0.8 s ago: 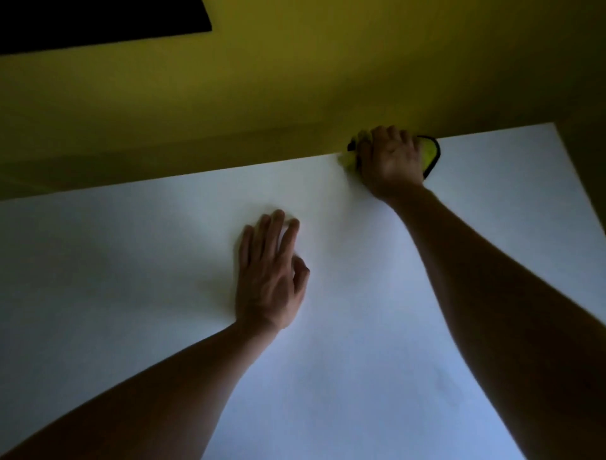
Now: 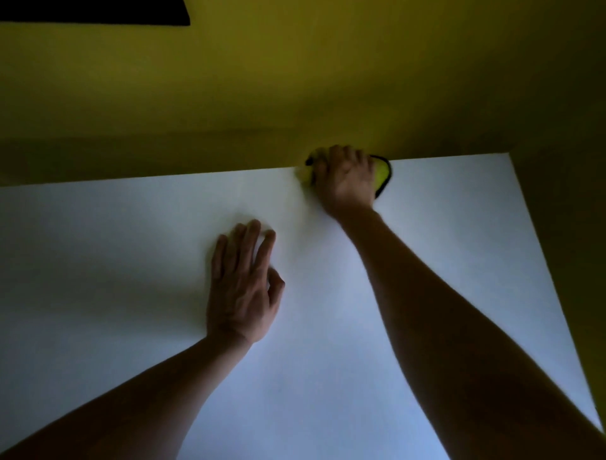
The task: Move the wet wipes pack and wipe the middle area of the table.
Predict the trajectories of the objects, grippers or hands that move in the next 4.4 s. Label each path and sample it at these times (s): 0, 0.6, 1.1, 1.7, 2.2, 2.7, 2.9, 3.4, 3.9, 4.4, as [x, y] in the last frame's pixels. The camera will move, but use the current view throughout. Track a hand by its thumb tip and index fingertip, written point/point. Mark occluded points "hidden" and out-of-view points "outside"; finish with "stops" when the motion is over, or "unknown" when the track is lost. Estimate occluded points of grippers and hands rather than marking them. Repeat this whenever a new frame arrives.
yellow cloth with black trim: [347, 173] [425, 169] [419, 171] [420, 168] [433, 165] [495, 164] [469, 164] [526, 209] [456, 353] [438, 429]
left hand: [268, 269]/[265, 232] [365, 267]/[366, 227] [403, 255]/[395, 222] [419, 246]/[410, 212] [417, 247]/[410, 212] [419, 247]/[411, 211] [418, 247]/[410, 212] [423, 248]/[412, 216] [417, 419]/[427, 378] outside/[418, 454]
right hand: [323, 160]/[330, 162] [414, 150]/[415, 160] [400, 155]/[401, 155] [401, 155]/[398, 152] [414, 157]/[412, 155] [491, 140]/[488, 144] [450, 153]/[445, 154] [515, 209]/[529, 189] [468, 361]/[482, 326] outside/[458, 418]

